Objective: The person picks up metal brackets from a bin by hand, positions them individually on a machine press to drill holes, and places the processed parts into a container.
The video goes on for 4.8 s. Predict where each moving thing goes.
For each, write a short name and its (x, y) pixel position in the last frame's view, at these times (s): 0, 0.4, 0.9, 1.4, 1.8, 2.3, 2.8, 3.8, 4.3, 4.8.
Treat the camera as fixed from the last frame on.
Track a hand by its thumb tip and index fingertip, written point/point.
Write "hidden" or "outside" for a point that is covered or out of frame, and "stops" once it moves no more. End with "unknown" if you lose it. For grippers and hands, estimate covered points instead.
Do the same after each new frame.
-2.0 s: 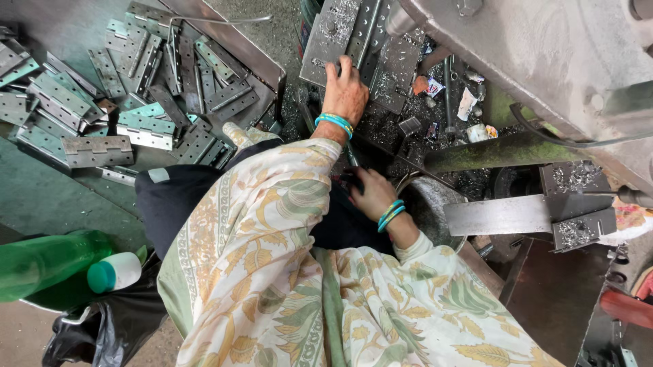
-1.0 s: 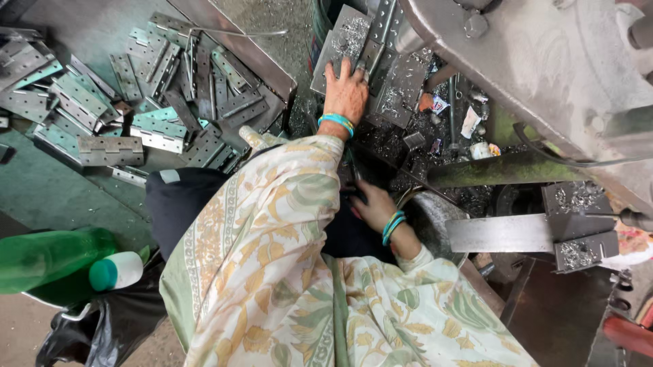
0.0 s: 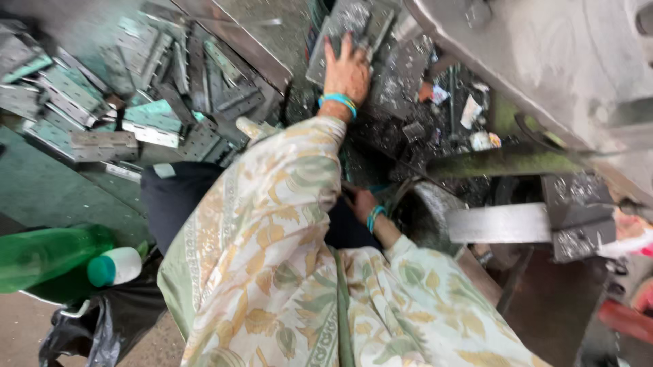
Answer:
steel hinge with holes: (379, 35) (371, 61) (364, 77) (366, 93) (386, 89) (366, 75) (367, 65) (371, 54) (373, 42) (374, 38)
metal lever with black knob: (348, 191) (359, 178) (361, 179) (368, 191) (368, 191) (368, 191) (353, 190) (359, 181) stops
left hand: (359, 70)/(360, 58) (358, 98)/(352, 93) (350, 106)/(349, 96) (348, 101)/(350, 83) (349, 88)/(350, 65) (356, 100)/(353, 90) (355, 87)/(353, 77) (359, 79)/(359, 65) stops
right hand: (345, 201)/(341, 186) (352, 182)/(350, 170) (351, 182)/(356, 156) (372, 154)/(379, 129) (403, 109)/(412, 97) (370, 141)/(373, 119) (346, 194)/(349, 169) (352, 185)/(352, 175) (356, 184)/(357, 172) (351, 185)/(348, 173)

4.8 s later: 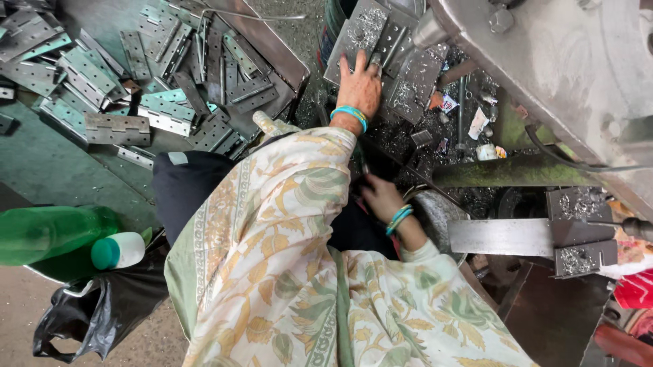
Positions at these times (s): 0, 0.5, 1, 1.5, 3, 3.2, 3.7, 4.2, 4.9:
steel hinge with holes: (394, 49) (400, 40) (394, 47) (393, 38) (382, 38) stops
steel hinge with holes: hidden hidden hidden hidden (234, 113) (219, 112) (225, 70) (322, 72) (329, 77)
metal lever with black knob: (366, 183) (362, 192) (366, 185) (353, 194) (360, 196) (358, 195) (361, 164) (367, 158) (365, 160)
left hand: (375, 84)/(374, 73) (381, 78)/(382, 61) (379, 83)/(375, 71) (379, 82)/(377, 66) (238, 132)/(231, 117) (229, 125)/(202, 110) (219, 84)/(204, 54) (309, 71)/(304, 42) (314, 79)/(306, 60)
right hand: (362, 189)/(359, 177) (358, 194)/(353, 184) (361, 190)/(360, 179) (351, 201)/(349, 189) (350, 201)/(353, 182) (348, 205)/(351, 184) (350, 181)/(353, 166) stops

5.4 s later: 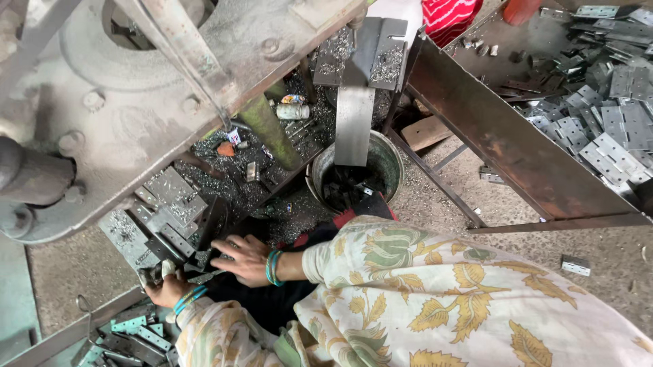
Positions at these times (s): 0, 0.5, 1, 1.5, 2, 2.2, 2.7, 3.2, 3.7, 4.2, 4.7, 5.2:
steel hinge with holes: (171, 244) (175, 240) (173, 242) (175, 237) (172, 237) (171, 239) (174, 236) (176, 231) (178, 230) (175, 226) (177, 219) (179, 209)
metal lever with black knob: (222, 259) (226, 260) (224, 262) (224, 260) (223, 261) (223, 263) (224, 264) (228, 260) (230, 260) (228, 260) (236, 255) (247, 255)
left hand: (165, 265)/(143, 268) (176, 256)/(151, 261) (168, 263)/(140, 273) (169, 256)/(149, 261) (166, 261)/(145, 264) (165, 263)/(144, 266) (174, 261)/(151, 261) (179, 254)/(153, 254) (182, 249)/(153, 254) (179, 250)/(147, 252) (191, 236)/(175, 232) (192, 235)/(189, 227)
right hand: (237, 273)/(215, 261) (239, 278)/(223, 274) (235, 274)/(223, 272) (238, 271)/(225, 268) (237, 270)/(223, 266) (237, 270)/(222, 267) (238, 272)/(225, 269) (240, 271)/(228, 269) (241, 270)/(229, 266) (238, 267)/(222, 261) (238, 264)/(218, 253) (258, 275)/(238, 252)

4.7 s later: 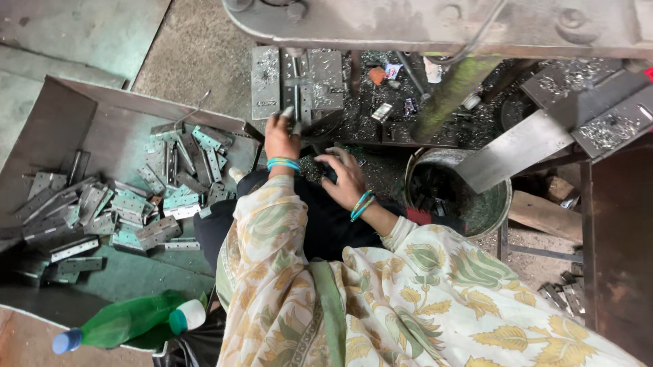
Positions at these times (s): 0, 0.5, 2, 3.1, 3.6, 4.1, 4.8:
steel hinge with holes: (297, 103) (303, 96) (304, 87) (303, 79) stops
metal lever with black knob: (330, 171) (329, 177) (336, 183) (329, 178) (334, 185) (336, 190) (336, 195)
left hand: (296, 126)/(288, 113) (297, 125)/(298, 117) (305, 112)/(302, 103) (300, 101)/(298, 89) (302, 101)/(301, 86) (304, 97)/(301, 84) (306, 94)/(301, 84)
right hand: (325, 179)/(319, 158) (329, 200)/(327, 168) (342, 198)/(337, 188) (337, 189)/(334, 177) (339, 196)/(334, 184) (339, 197)/(335, 186) (340, 202)/(335, 191)

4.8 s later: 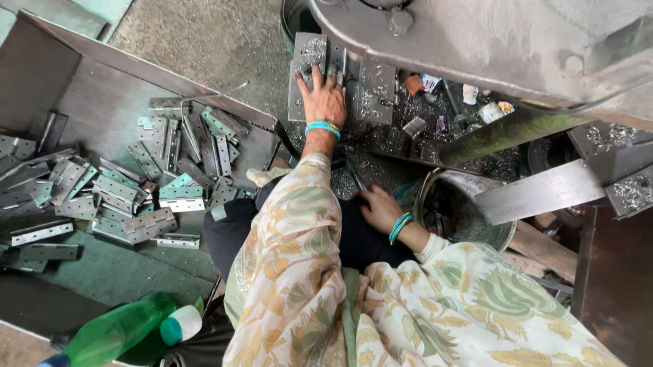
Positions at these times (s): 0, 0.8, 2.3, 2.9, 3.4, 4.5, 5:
steel hinge with holes: (344, 64) (340, 57) (346, 110) (344, 91) (343, 83) (345, 64) (345, 52)
metal lever with black knob: (364, 199) (362, 197) (383, 190) (383, 190) (371, 191) (367, 189) (369, 183)
left hand: (343, 85)/(338, 73) (335, 90)/(333, 79) (325, 111)/(319, 101) (345, 119)/(338, 99) (348, 111)/(337, 99) (338, 91)/(336, 82) (341, 88)/(337, 72)
right hand: (363, 205)/(357, 193) (360, 206)/(353, 195) (366, 124)/(375, 102) (361, 132)/(354, 110) (369, 201)/(372, 168) (367, 201)/(361, 174) (370, 194)/(364, 178)

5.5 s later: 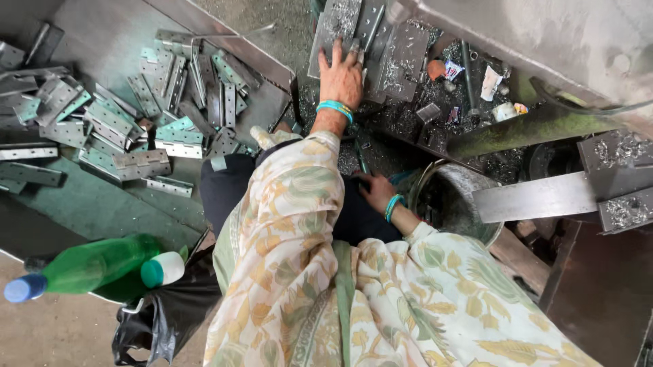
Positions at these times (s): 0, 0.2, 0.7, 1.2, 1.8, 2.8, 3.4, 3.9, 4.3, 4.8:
steel hinge with holes: (372, 31) (375, 28) (374, 14) (374, 25) (374, 25) (374, 25) (374, 25) (374, 25) (374, 25) hidden
steel hinge with holes: (179, 143) (179, 143) (179, 143) (179, 143) (169, 158) (368, 75) (366, 64) (369, 58) (369, 51) (376, 42)
left hand: (362, 70)/(358, 60) (366, 72)/(362, 54) (369, 65)/(360, 43) (197, 162)/(185, 141) (185, 162)/(162, 153) (371, 121)/(380, 109) (358, 95)/(355, 82) (360, 89)/(358, 73) (363, 80)/(359, 65) (365, 68)/(363, 57)
right hand: (361, 194)/(356, 179) (369, 182)/(367, 168) (363, 188)/(358, 176) (358, 193)/(355, 174) (361, 194)/(357, 176) (364, 188)/(367, 169) (368, 188)/(367, 168) (365, 193)/(360, 183) (364, 196)/(360, 186) (372, 193)/(368, 180)

